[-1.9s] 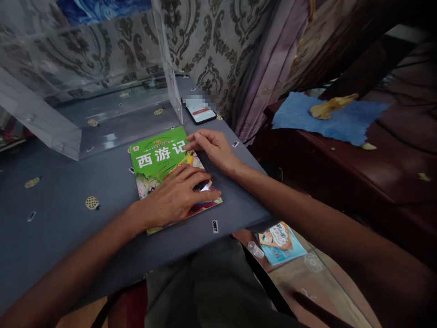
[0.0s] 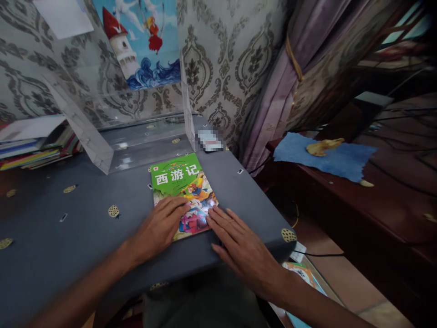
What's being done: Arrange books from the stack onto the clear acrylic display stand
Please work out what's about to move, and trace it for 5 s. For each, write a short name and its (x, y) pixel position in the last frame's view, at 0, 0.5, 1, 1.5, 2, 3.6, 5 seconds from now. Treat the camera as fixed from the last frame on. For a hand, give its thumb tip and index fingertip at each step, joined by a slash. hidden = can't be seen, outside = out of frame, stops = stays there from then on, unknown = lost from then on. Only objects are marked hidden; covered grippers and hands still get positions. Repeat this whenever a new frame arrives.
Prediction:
green Journey to the West book: (183, 192) (183, 192) (183, 192) (183, 192) (184, 193) (179, 188) (134, 188)
left hand: (180, 216)/(194, 207) (195, 182)/(203, 175) (188, 162)/(194, 154) (171, 165)/(172, 157) (156, 168)/(156, 162) (152, 159)/(156, 162) (148, 165)/(152, 157)
right hand: (215, 242)/(200, 219) (207, 201)/(195, 186) (195, 168)/(186, 156) (194, 164)/(186, 156) (194, 173)/(191, 160) (189, 162)/(188, 166) (143, 157)/(149, 161)

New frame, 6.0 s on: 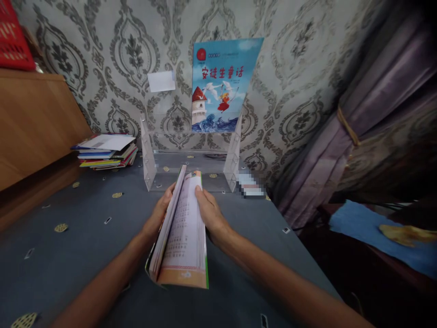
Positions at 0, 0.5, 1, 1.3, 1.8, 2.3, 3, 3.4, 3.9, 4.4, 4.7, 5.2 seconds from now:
green Journey to the West book: (182, 228) (178, 227) (200, 237) (207, 236) (207, 221) (213, 227) stops
right hand: (192, 183)/(185, 190) (194, 181)/(183, 194) (207, 188)/(197, 198) (219, 210)/(218, 210) (222, 194)/(220, 199) (225, 201)/(225, 204) (223, 207)/(225, 205) (224, 187)/(223, 190) (228, 186)/(226, 189) stops

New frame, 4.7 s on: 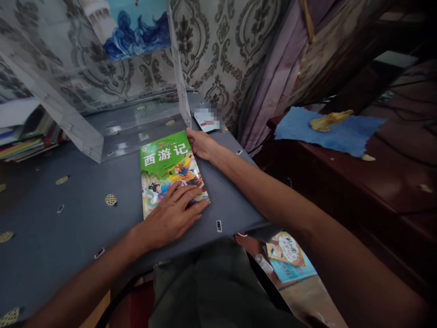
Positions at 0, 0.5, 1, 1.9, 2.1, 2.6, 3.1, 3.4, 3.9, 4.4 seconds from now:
green Journey to the West book: (172, 171) (172, 174) (173, 177) (175, 179) (177, 185) (178, 187) (178, 188) (177, 186) (176, 182) (176, 187)
left hand: (198, 214)/(210, 203) (202, 216)/(209, 204) (193, 161)/(194, 149) (181, 139)/(182, 131) (190, 143)/(192, 137) (190, 148)/(201, 145) (188, 150)/(200, 145) (186, 164)/(202, 158) (190, 218)/(213, 220) (164, 174)/(164, 157)
right hand: (184, 130)/(179, 133) (184, 131)/(178, 134) (188, 126)/(184, 135) (182, 130)/(189, 137) (190, 137)/(197, 142) (205, 147)/(198, 145) (205, 151)/(200, 153) (204, 148)/(197, 146) (196, 149)/(195, 146) (187, 159)/(193, 145)

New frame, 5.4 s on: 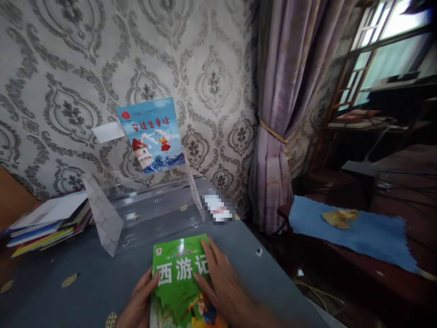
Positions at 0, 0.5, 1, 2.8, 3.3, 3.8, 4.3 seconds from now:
green Journey to the West book: (186, 293) (184, 278) (151, 275) (157, 149) (160, 158) (163, 163) (163, 162)
left hand: (163, 272)/(167, 261) (154, 271)/(155, 263) unknown
right hand: (198, 274)/(200, 241) (198, 248)/(191, 244) (173, 244)/(172, 233) unknown

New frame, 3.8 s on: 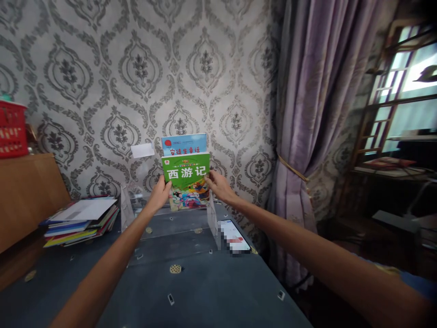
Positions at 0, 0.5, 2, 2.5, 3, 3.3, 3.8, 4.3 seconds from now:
left hand: (170, 182)/(171, 181) (170, 183)/(167, 180) (169, 184)/(168, 181) (169, 184)/(168, 181) (168, 182)/(167, 177) (166, 179)/(163, 175) (167, 180)/(163, 177) (166, 182)/(163, 179)
right hand: (205, 178)/(203, 178) (205, 177)/(204, 173) (202, 164)/(198, 162) (201, 164)/(198, 162) (203, 167)/(205, 165) (203, 167)/(206, 170) (204, 168)/(206, 170) (207, 172)/(209, 173)

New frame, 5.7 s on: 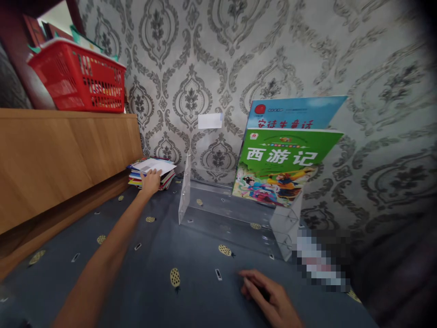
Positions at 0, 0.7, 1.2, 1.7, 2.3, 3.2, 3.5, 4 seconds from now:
white printed paper leaflet: (154, 167) (146, 182) (139, 215) (187, 270) (213, 291) (230, 299) stops
left hand: (159, 176)/(163, 172) (151, 195)/(155, 192) (145, 226)/(144, 232) (194, 315)/(198, 315) (201, 258)/(207, 254) (204, 266)/(211, 265) (201, 267)/(211, 264) (207, 268)/(216, 263)
right hand: (244, 277)/(236, 280) (243, 278)/(236, 280) (242, 278)/(237, 280) (242, 280)/(235, 278) (234, 301)/(229, 290) (236, 298)/(227, 281) (222, 315)/(215, 278) (217, 311)/(216, 272)

